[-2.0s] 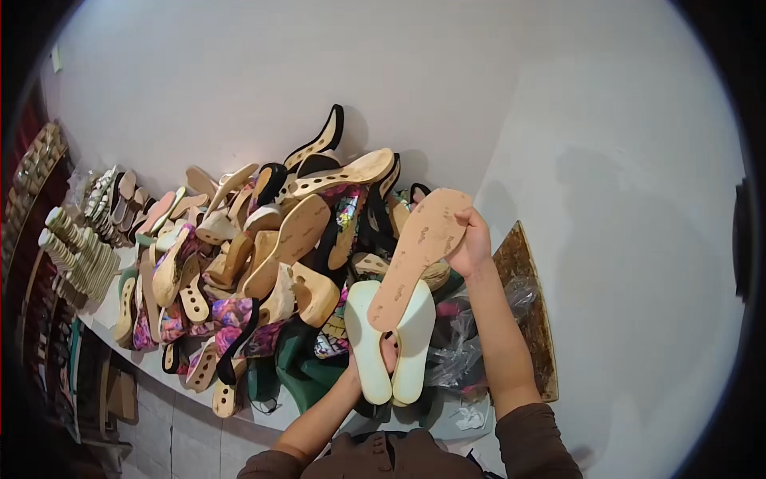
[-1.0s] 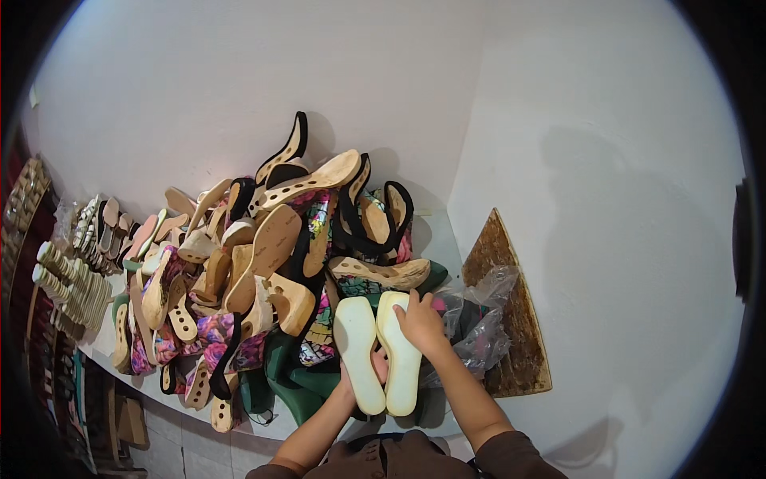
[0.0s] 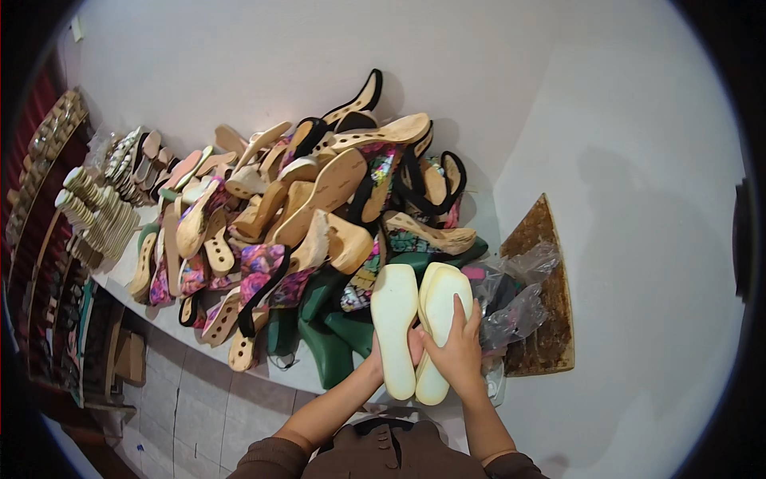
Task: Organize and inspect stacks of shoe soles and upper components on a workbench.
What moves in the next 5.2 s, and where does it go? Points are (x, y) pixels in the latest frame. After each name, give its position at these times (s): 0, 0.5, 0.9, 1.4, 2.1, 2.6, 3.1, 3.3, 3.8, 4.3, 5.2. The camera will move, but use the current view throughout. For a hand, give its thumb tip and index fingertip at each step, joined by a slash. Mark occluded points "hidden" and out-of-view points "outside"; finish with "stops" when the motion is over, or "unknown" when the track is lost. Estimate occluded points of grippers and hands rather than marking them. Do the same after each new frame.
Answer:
stack of cream insoles: (394, 331) (320, 377) (215, 393) (161, 360) (127, 273) (134, 242) (136, 242) (145, 249) (148, 249) (151, 249) hidden
stack of cream insoles: (440, 333) (363, 383) (244, 391) (178, 350) (142, 265) (148, 242) (146, 253) (147, 284) (159, 262) (172, 240) (150, 249)
cream insole with tan underside: (444, 331) (368, 378) (245, 386) (179, 346) (142, 265) (148, 242) (146, 253) (150, 251) (161, 246) (172, 240) (150, 249)
cream insole with tan underside: hidden (257, 146) (257, 146) (257, 146) (219, 188) (225, 180) (192, 216) (176, 233) (157, 256) (154, 244) hidden
left hand: (394, 307)/(421, 297) (318, 357)/(345, 347) (206, 376)/(230, 363) (153, 347)/(166, 334) (124, 260)/(139, 250) (134, 230)/(148, 224) (138, 228)/(152, 225) (146, 239)/(157, 239) unknown
right hand: (426, 336)/(461, 296) (355, 388)/(379, 358) (237, 394)/(243, 367) (176, 354)/(172, 326) (205, 203)/(205, 186) (196, 177)/(203, 168) (159, 194)/(168, 174) (151, 186)/(162, 173) (153, 213)/(156, 201) (140, 224)/(143, 210) (145, 258)/(163, 247)

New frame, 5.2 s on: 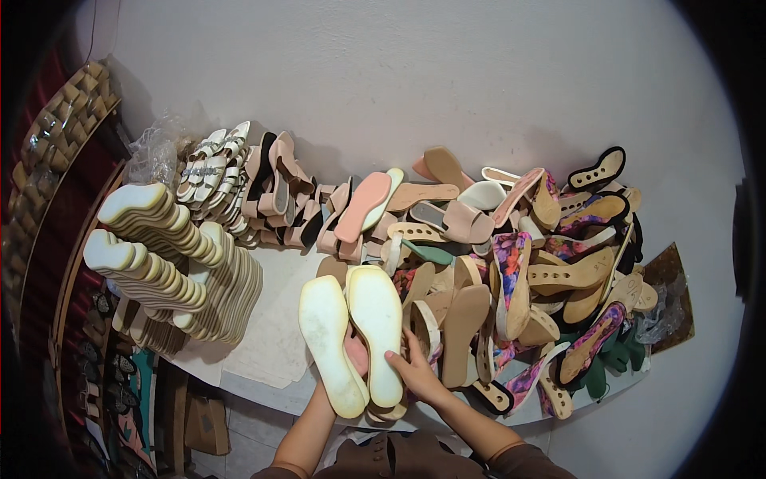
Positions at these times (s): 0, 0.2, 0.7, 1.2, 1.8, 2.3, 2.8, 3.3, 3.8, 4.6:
stack of cream insoles: hidden hidden hidden hidden hidden hidden hidden (310, 271) (312, 282) (307, 305)
stack of cream insoles: (377, 334) hidden hidden hidden hidden hidden hidden (348, 255) (353, 267) (353, 293)
cream insole with tan underside: (377, 334) hidden hidden hidden hidden hidden hidden (348, 256) (354, 268) (354, 293)
cream insole with tan underside: (421, 194) (421, 194) (415, 201) (429, 188) (337, 269) (317, 279) (313, 275) (309, 272) (312, 283) hidden
cream insole with tan underside: (384, 195) (384, 195) (384, 195) (384, 195) (384, 195) (384, 195) (391, 200) (397, 223) (449, 166) (308, 297)
right hand: (387, 353)/(399, 326) (398, 322)/(412, 295) (431, 206)/(431, 197) (448, 194)/(450, 188) (369, 315)/(361, 279) (325, 329)/(327, 300) (405, 205)/(400, 193) (420, 208)/(411, 198) (481, 201)/(490, 180) (315, 358)/(344, 331)

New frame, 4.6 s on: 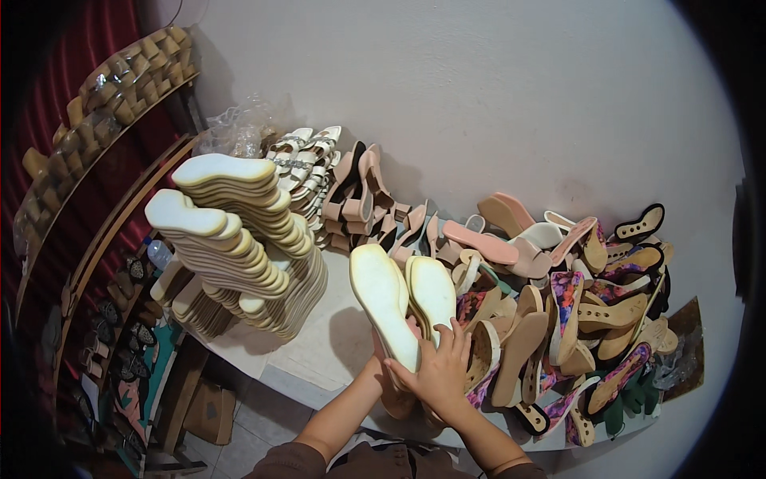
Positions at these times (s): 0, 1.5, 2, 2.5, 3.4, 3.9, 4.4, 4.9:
stack of cream insoles: (385, 311) (230, 394) (187, 366) (186, 357) (188, 361) (184, 356) (163, 327) (167, 328)
stack of cream insoles: (433, 305) (278, 311) (211, 151) (210, 154) (209, 159) (178, 167) stops
left hand: (388, 311)/(414, 305) (221, 386)/(237, 364) (182, 354)/(196, 333) (182, 344)/(194, 325) (185, 349)/(196, 328) (181, 345)/(190, 324) (166, 336)/(178, 305) (144, 342)/(166, 307)
right hand: (393, 361)/(424, 338) (314, 342)/(327, 270) (241, 164)/(251, 117) unknown

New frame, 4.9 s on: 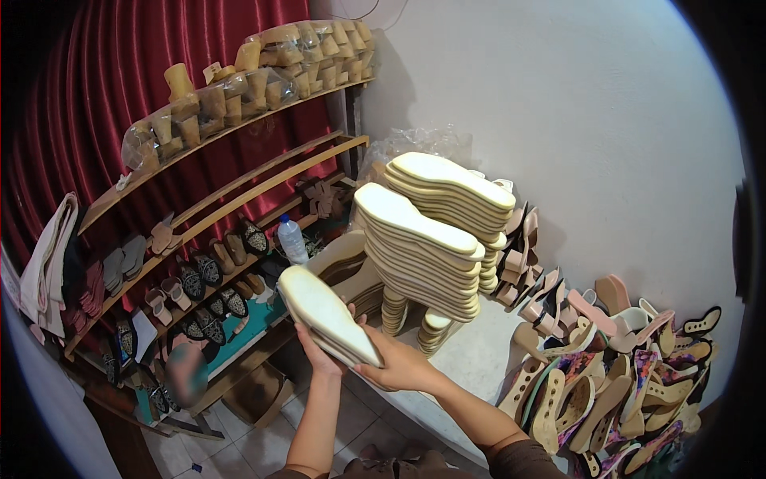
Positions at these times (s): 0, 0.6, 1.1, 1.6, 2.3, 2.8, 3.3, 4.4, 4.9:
stack of cream insoles: (329, 319) (368, 197) (398, 191) (397, 193) (399, 196) (398, 196) (402, 194) (405, 195) (412, 202)
left hand: (290, 324)/(326, 296) (298, 189)/(312, 178) (344, 171)/(338, 164) (345, 175)/(341, 168) (348, 182)/(342, 173) (360, 191)/(336, 168) (363, 195)/(337, 169) (349, 192)/(337, 176) (354, 276)/(343, 254)
right hand: (358, 365)/(366, 320) (419, 254)/(416, 192) (435, 233)/(431, 184) (436, 236)/(434, 186) (427, 234)/(433, 188) (428, 222)/(431, 189) (427, 225)/(434, 190) (437, 214)/(441, 190) (487, 276)/(490, 261)

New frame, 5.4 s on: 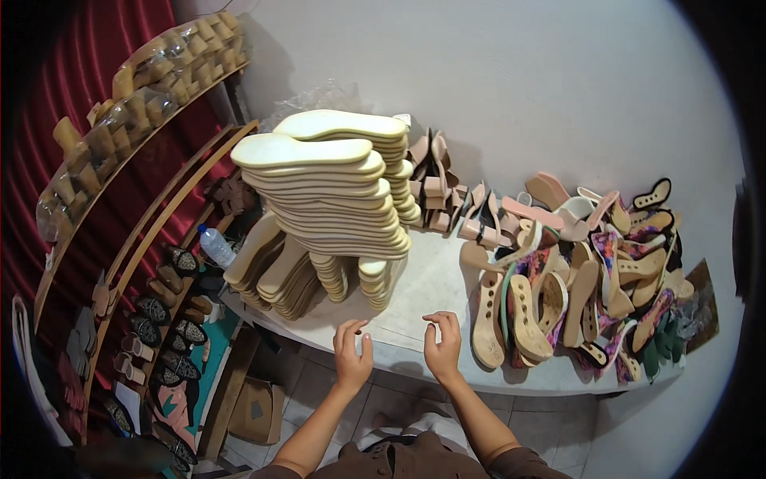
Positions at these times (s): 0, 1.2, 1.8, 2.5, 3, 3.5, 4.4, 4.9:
pink sole: (533, 213) (533, 213) (533, 213) (533, 213) (533, 213) (533, 213) (529, 230) (536, 201)
tan flat sole: (479, 259) (479, 259) (476, 269) (444, 287) (449, 284) (446, 273) stops
wooden wedge sole with holes: (487, 319) (513, 304) (500, 310) (491, 313) stops
left hand: (367, 336)/(364, 323) (488, 317)/(490, 306) (471, 293)/(480, 280) (446, 331)/(435, 301) (451, 323)/(445, 296) (528, 237)/(527, 227) (519, 239)/(516, 218) (517, 207)/(512, 201)
right hand: (432, 326)/(428, 319) (510, 332)/(506, 326) (499, 293)/(494, 286) (442, 311)/(439, 307) (453, 317)/(450, 309) (549, 242)/(545, 236) (546, 227)/(541, 220) (555, 204)/(551, 197)

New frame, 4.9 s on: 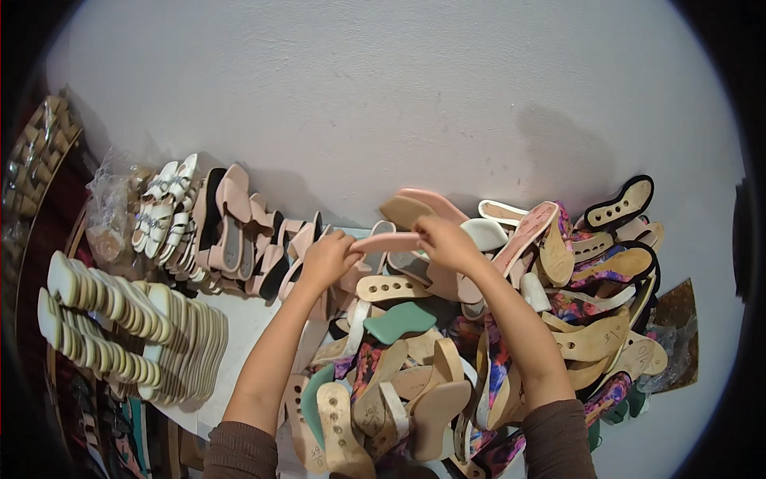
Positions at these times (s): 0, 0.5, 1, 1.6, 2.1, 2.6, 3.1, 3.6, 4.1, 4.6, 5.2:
pink sole: (389, 243) (428, 253) (397, 285) stops
tan flat sole: (271, 359) (270, 366) (285, 355) (423, 293) (447, 322) stops
wooden wedge sole with holes: (302, 422) (302, 422) (302, 422) (302, 422) (309, 422) (262, 417) stops
floral wooden wedge sole: (342, 433) (342, 433) (342, 433) (342, 433) (342, 433) (342, 433) (342, 433) (343, 431) (338, 437) (289, 441) (274, 429)
left hand: (357, 257)/(350, 247) (290, 347)/(286, 336) (274, 376)/(256, 355) (295, 376)/(290, 352) (323, 411)/(303, 383) (280, 417)/(245, 381) (274, 417)/(243, 382) (277, 418)/(248, 384) (280, 427)/(247, 397) (264, 435)/(250, 416) (243, 419)/(241, 405)
right hand: (422, 246)/(418, 233) (458, 274)/(463, 250) (298, 390)/(299, 366) (403, 310)/(413, 297) (305, 426)/(305, 406) (288, 424)/(292, 407) (282, 428)/(286, 413) (334, 430)/(351, 410) (325, 438)/(361, 409) (276, 445)/(300, 414) (259, 428)/(291, 404)

